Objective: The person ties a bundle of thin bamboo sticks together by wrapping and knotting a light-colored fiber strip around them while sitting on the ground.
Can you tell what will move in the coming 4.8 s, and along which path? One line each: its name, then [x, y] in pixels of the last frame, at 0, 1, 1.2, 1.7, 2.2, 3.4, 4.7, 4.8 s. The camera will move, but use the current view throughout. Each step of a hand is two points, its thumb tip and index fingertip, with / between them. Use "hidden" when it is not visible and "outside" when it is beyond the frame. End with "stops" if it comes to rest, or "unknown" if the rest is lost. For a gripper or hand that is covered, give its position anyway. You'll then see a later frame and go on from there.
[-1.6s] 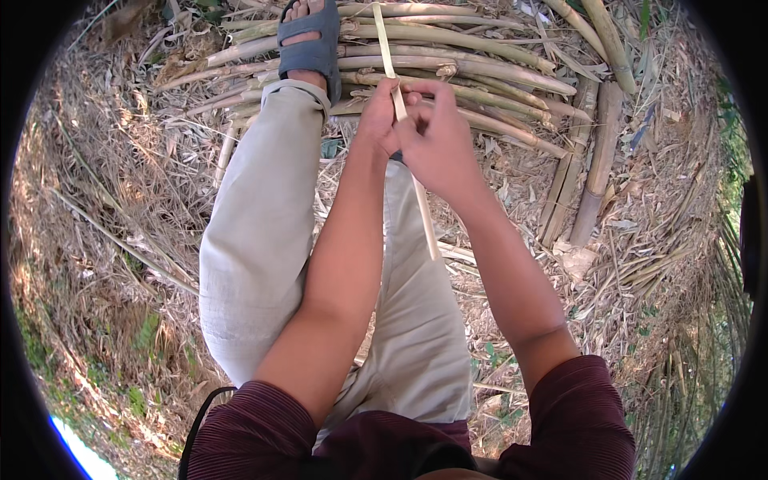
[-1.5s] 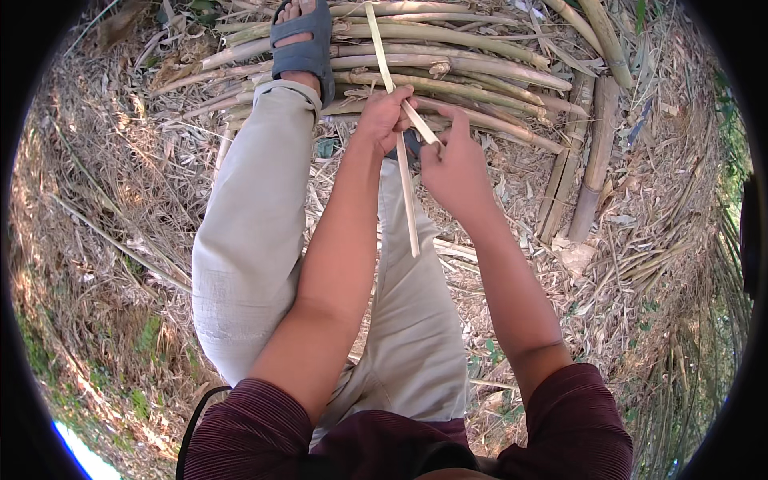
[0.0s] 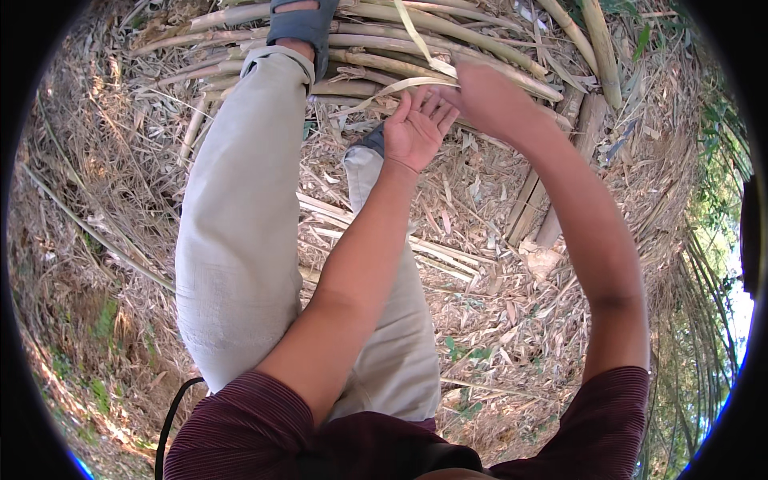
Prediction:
light-colored fiber strip: [442, 70] [413, 70] [411, 67] [404, 60] [399, 53] [401, 65] [387, 67] [387, 68]
left hand: [402, 91]/[432, 83] [425, 76]/[413, 88] [420, 74]/[411, 86] [408, 74]/[401, 80] [409, 66]/[403, 70] [398, 61]/[411, 70] [387, 77]/[398, 79] [389, 79]/[396, 80]
right hand: [440, 82]/[463, 80] [410, 134]/[436, 105] [435, 119]/[441, 109] [439, 102]/[438, 90] [432, 92]/[432, 80] [411, 87]/[430, 89] [398, 90]/[373, 97] [399, 90]/[372, 101]

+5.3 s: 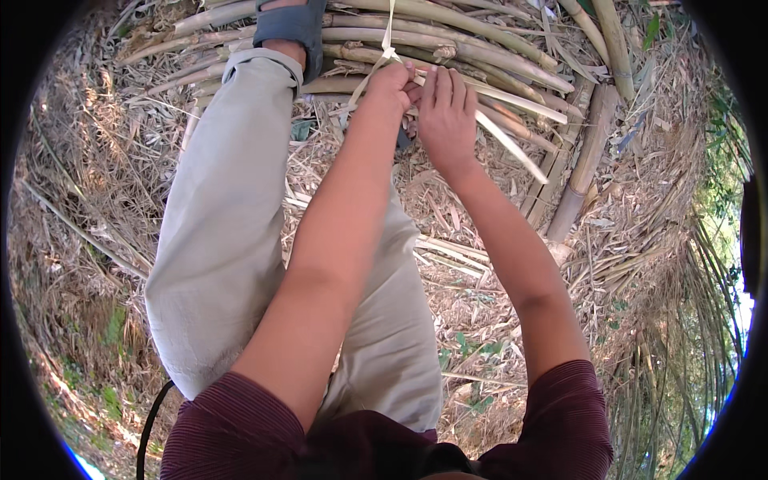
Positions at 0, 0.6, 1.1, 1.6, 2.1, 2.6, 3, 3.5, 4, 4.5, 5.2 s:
light-colored fiber strip: [391, 55] [389, 56] [378, 67] [374, 62] [382, 65] [378, 86] [379, 76] [377, 69] [384, 81] [393, 78] [409, 73]
left hand: [410, 64]/[413, 64] [396, 60]/[408, 65] [385, 72]/[390, 75] [390, 74]/[385, 79] [400, 68]/[389, 77] [362, 78]/[381, 86] [377, 88]/[388, 84] [385, 90]/[389, 90] [348, 82]/[342, 66] [342, 72]/[328, 40] [327, 84]/[317, 72]
right hand: [433, 99]/[437, 70] [427, 83]/[417, 88] [376, 104]/[369, 103] [369, 144]/[399, 126] [397, 116]/[398, 128] [389, 114]/[385, 136] [393, 116]/[383, 137] [384, 130]/[395, 110] [389, 108]/[407, 109] [408, 102]/[406, 121] [435, 95]/[423, 120]

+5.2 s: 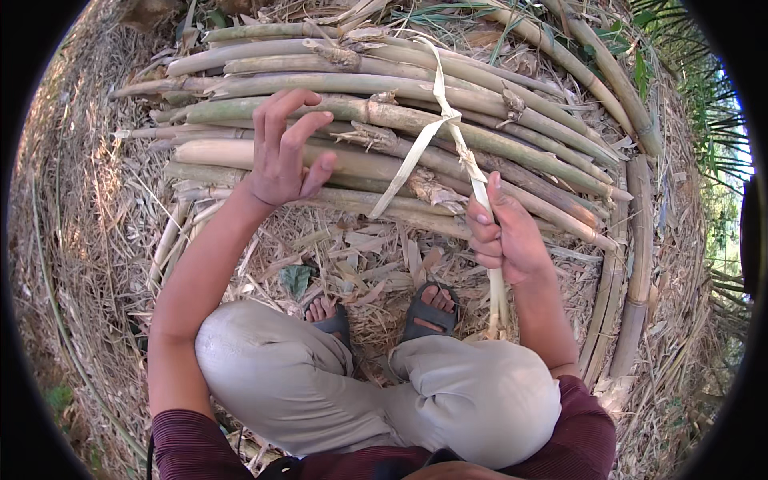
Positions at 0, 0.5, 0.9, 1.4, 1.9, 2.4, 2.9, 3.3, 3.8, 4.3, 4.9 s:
light-colored fiber strip: [460, 139] [461, 144] [456, 147] [426, 149] [425, 157] [427, 146] [447, 144] [447, 131] [428, 134] [435, 116] [465, 198]
left hand: [334, 143]/[319, 107] [404, 180]/[432, 169] [390, 182]/[374, 155] [409, 180]/[394, 190] [425, 192]/[432, 176] [433, 175]/[440, 165] [426, 161]/[427, 164] [427, 158]/[420, 158] [417, 208]/[458, 193] [439, 193]/[450, 191] [451, 185]/[446, 183]
right hand: [501, 170]/[487, 221] [492, 176]/[466, 212] [492, 177]/[469, 211] [442, 184]/[428, 216] [421, 198]/[430, 226] [427, 225]/[444, 204] [497, 210]/[501, 176] [476, 184]/[495, 199] [451, 194]/[454, 233] [471, 198]/[479, 237] [499, 285]/[476, 279]

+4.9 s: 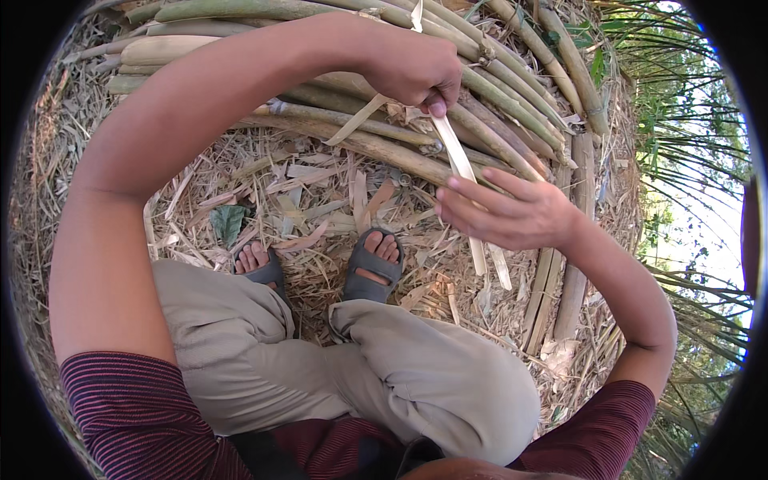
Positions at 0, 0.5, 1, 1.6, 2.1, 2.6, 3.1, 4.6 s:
light-colored fiber strip: [442, 122] [472, 84] outside [374, 24] [433, 27] [432, 50] [425, 82] [396, 76]
left hand: [430, 108]/[424, 106] [444, 91]/[430, 97] [434, 34]/[429, 16] outside [440, 28]/[432, 33] [406, 64]/[448, 13] [485, 53]/[478, 14] [328, 12]/outside
right hand: [473, 212]/[455, 198] [497, 50]/[471, 67] outside outside [468, 42]/[462, 36] [469, 78]/[470, 107] [446, 110]/[442, 140] [395, 111]/[396, 143]

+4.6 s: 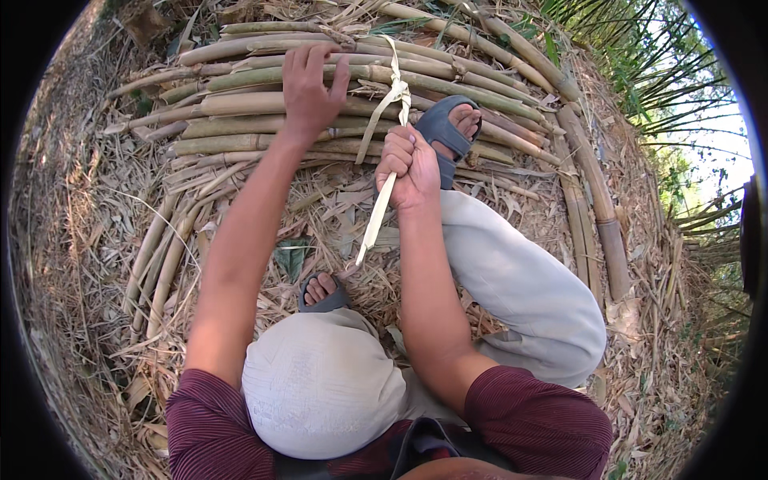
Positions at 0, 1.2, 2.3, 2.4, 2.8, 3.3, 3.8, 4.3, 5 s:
light-colored fiber strip: [402, 95] [397, 74] [395, 87] [395, 86] [399, 84] [393, 93] [388, 101] [387, 94] [380, 86]
left hand: [346, 64]/[337, 55] [405, 96]/[414, 96] [395, 116]/[402, 124] [399, 117]/[401, 125] [412, 113]/[411, 121] [390, 112]/[401, 127] [388, 128]/[392, 134] [386, 120]/[390, 135] [368, 109]/[368, 112]
right hand: [410, 120]/[418, 139] [414, 136]/[432, 120] [398, 149]/[400, 148] [396, 150]/[393, 150] [400, 157]/[408, 150] [385, 159]/[384, 151] [378, 161]/[366, 161] [370, 189]/[368, 184] [379, 66]/[383, 67]

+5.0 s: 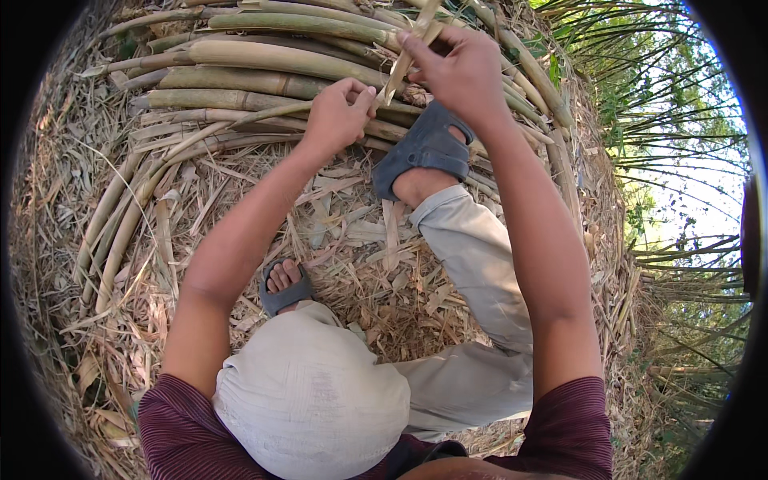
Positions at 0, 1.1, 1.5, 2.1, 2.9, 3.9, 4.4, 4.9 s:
light-colored fiber strip: [397, 72] [404, 64] [408, 68] [405, 70] [402, 78] [406, 79] [408, 87] [399, 95]
left hand: [373, 93]/[371, 96] [384, 80]/[381, 73] [395, 83]/[391, 90] [390, 76]/[382, 89] [385, 72]/[369, 83] [388, 85]/[382, 102] [386, 88]/[385, 114] [377, 91]/[365, 94]
right hand: [408, 51]/[411, 53] [432, 61]/[425, 63] [429, 49]/[447, 29] [425, 45]/[416, 42] [402, 84]/[407, 92] [410, 41]/[400, 40] [390, 51]/[392, 51] [398, 60]/[390, 58]

